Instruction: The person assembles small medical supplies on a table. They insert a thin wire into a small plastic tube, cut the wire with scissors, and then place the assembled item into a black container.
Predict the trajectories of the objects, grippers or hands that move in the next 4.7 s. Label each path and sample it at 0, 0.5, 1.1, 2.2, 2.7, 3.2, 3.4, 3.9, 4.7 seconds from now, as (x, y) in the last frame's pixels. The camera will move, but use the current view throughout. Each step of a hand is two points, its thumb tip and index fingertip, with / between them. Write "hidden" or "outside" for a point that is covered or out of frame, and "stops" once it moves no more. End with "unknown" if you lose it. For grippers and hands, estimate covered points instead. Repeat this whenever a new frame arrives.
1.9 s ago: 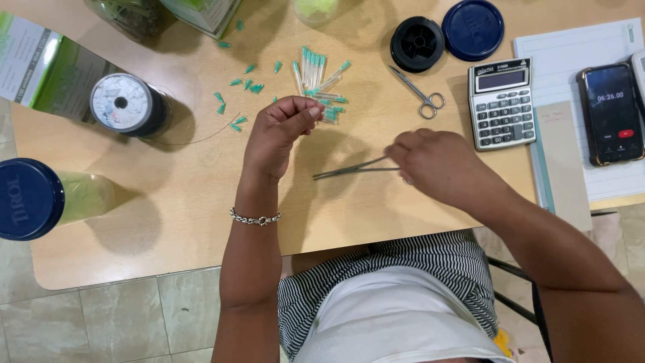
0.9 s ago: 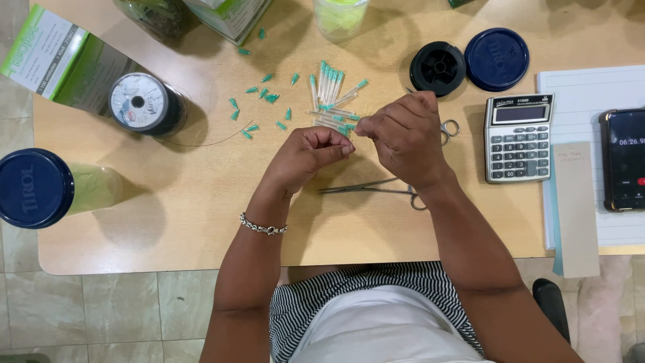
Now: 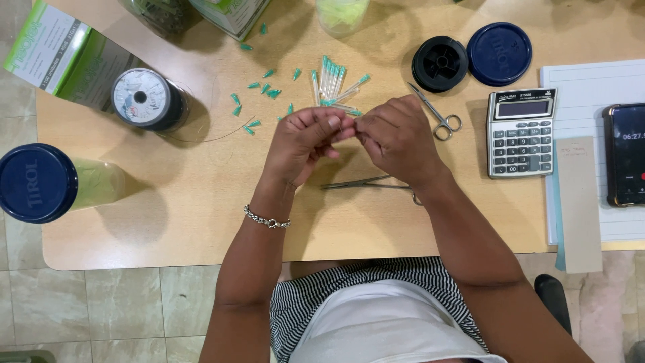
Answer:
left hand: (339, 121)/(344, 112) (356, 150)/(361, 137) (363, 159)/(369, 140) (361, 160)/(368, 137) (355, 139)/(356, 117) (350, 131)/(350, 108) (352, 129)/(351, 107) (352, 126)/(348, 106) (353, 127)/(352, 111)
right hand: (353, 126)/(358, 130) (362, 117)/(364, 120) (370, 112)/(372, 116) (370, 114)/(371, 120) (363, 120)/(365, 125) (366, 121)/(364, 128) (369, 119)/(367, 127) (372, 113)/(371, 119) (366, 123)/(365, 133)

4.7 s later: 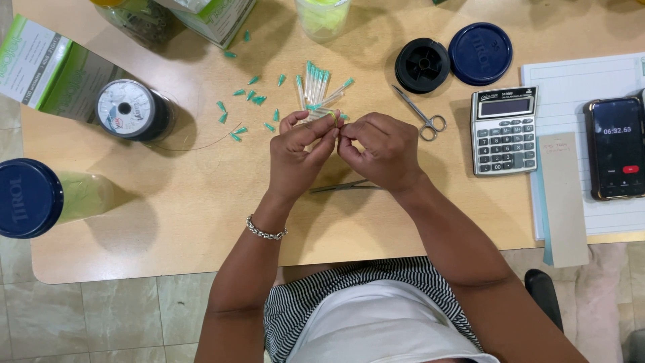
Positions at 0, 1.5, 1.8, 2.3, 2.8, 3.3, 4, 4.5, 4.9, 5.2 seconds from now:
left hand: (337, 132)/(335, 116) (335, 131)/(332, 125) (336, 131)/(334, 128) (336, 132)/(334, 135) (333, 138)/(333, 138) (337, 143)/(338, 139) (340, 143)/(336, 142) (337, 142)/(336, 144) (332, 145)/(334, 151) (334, 140)/(334, 137)
right hand: (348, 128)/(348, 138) (347, 128)/(347, 130) (347, 124)/(345, 127) (343, 126)/(342, 132) (334, 157)/(329, 115) (337, 138)/(340, 136) (338, 133)/(343, 133) (336, 137)/(338, 134) (337, 148)/(334, 141) (343, 129)/(344, 128)

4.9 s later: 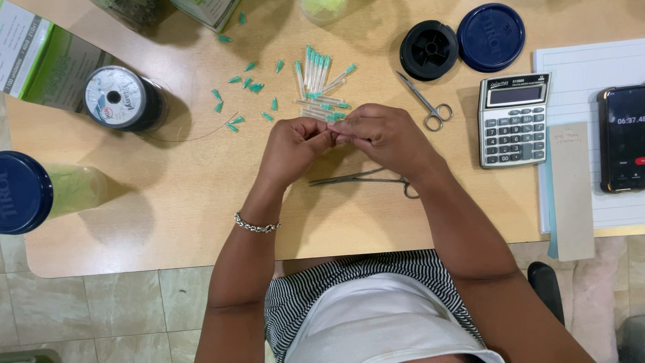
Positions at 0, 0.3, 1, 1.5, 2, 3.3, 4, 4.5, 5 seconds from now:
needle with teal hub: hidden hidden (312, 122) (329, 125) (334, 126) (335, 123) (334, 128) stops
left hand: (332, 135)/(334, 141) (334, 130)/(334, 127) (303, 130)/(302, 128) (326, 126)/(333, 121) (331, 127)/(336, 127) (327, 125)/(338, 120) (330, 135)/(330, 136) (341, 137)/(340, 135) (341, 135)/(338, 134)
right hand: (337, 139)/(335, 131) (344, 119)/(346, 117) (354, 108)/(356, 112) (347, 115)/(348, 116) (343, 119)/(346, 120) (349, 114)/(347, 104) (337, 139)/(336, 127) (336, 138)/(335, 133) (341, 133)/(341, 129)

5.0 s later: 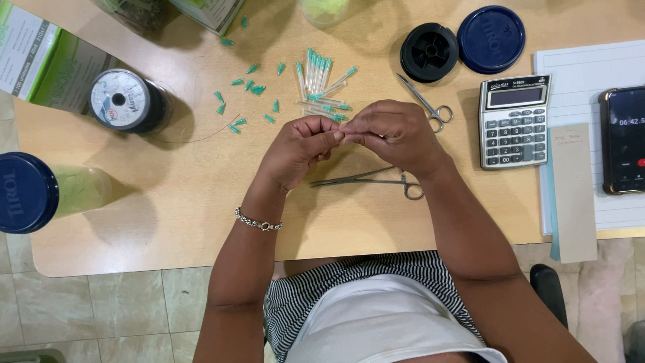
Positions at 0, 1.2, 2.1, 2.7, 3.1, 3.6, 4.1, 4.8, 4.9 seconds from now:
black spool of green line: (429, 52) (429, 52) (429, 52) (429, 52) (429, 52) (429, 52) (428, 54) (389, 129) (392, 136)
needle with teal hub: (340, 131) (338, 126) (306, 112) (244, 96) (321, 112) (413, 131) (378, 153) stops
clear plastic needle cap: hidden (342, 114) (335, 92) (336, 77) (335, 91) (333, 116) (331, 142) stops
left hand: (342, 136)/(339, 136) (331, 130)/(339, 104) (310, 114)/(304, 94) (265, 91)/(262, 80) (333, 118)/(311, 84) (312, 135)/(323, 124) (320, 140)/(316, 128) (362, 143)/(362, 128) (355, 146)/(362, 132)
right hand: (342, 134)/(342, 131) (339, 123)/(342, 121) (345, 75)/(344, 65) (355, 70)/(342, 57) (358, 89)/(357, 83) (415, 128)/(417, 118) (405, 85)/(435, 19) (380, 157)/(391, 102) (377, 175)/(407, 104)

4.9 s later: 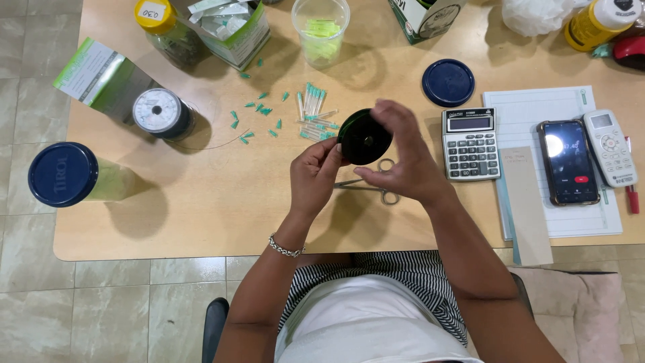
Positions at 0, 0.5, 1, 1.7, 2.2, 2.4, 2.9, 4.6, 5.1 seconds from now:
black spool of green line: (365, 136) (383, 140) (382, 153) (380, 154) (406, 134) (419, 127) (452, 115) (441, 99) (401, 108)
left hand: (339, 147)/(344, 138) (312, 138)/(322, 139) (348, 163)/(350, 154) (332, 155)/(338, 153) (293, 142)/(297, 139) (276, 139)/(280, 138) (252, 135)/(258, 134) unknown
right hand: (354, 169)/(374, 111) (396, 139)/(404, 120) (396, 157)/(408, 139) (390, 161)/(410, 145) (411, 145)/(430, 133) (424, 137)/(441, 128) (452, 126)/(471, 120) (429, 112)/(441, 98) (389, 121)/(405, 111)

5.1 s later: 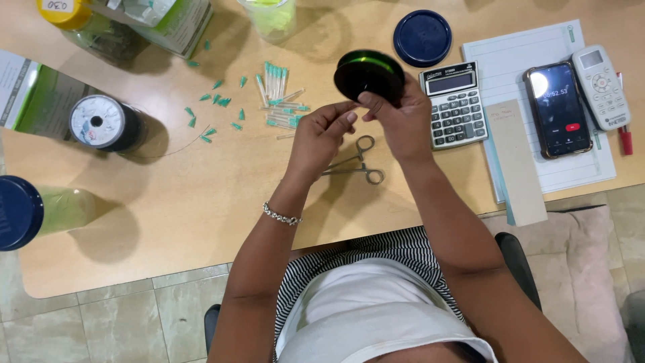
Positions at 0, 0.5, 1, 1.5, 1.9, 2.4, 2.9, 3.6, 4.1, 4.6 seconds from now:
small scissors: (360, 96) (360, 96) (360, 96) (370, 94) (351, 94) (378, 91) (365, 83) stops
black spool of green line: (370, 78) (357, 32) (344, 43) stops
needle with teal hub: (332, 128) (332, 128) (332, 128) (332, 128) (332, 128) (332, 128) hidden hidden (271, 88) (277, 89)
thin green line strand: hidden (342, 73) (332, 75) (333, 76) (328, 78) (338, 68) (349, 110) (364, 59) (329, 60) (325, 58)
left hand: (354, 114)/(359, 103) (335, 78)/(338, 81) (326, 82)/(327, 86) (326, 85)/(326, 84) (326, 84)/(326, 82) (324, 70)/(326, 67) (347, 109)/(355, 110) (319, 105)/(320, 101) (267, 88)/(263, 76) (273, 91)/(272, 77)
right hand: (359, 95)/(375, 79) (352, 43)/(368, 32) (372, 74)/(386, 48) (390, 119)/(394, 109) (354, 101)/(360, 118) (389, 110)/(390, 96) (349, 110)/(350, 104) (349, 40)/(358, 43) (310, 98)/(311, 98) (305, 97)/(304, 98)

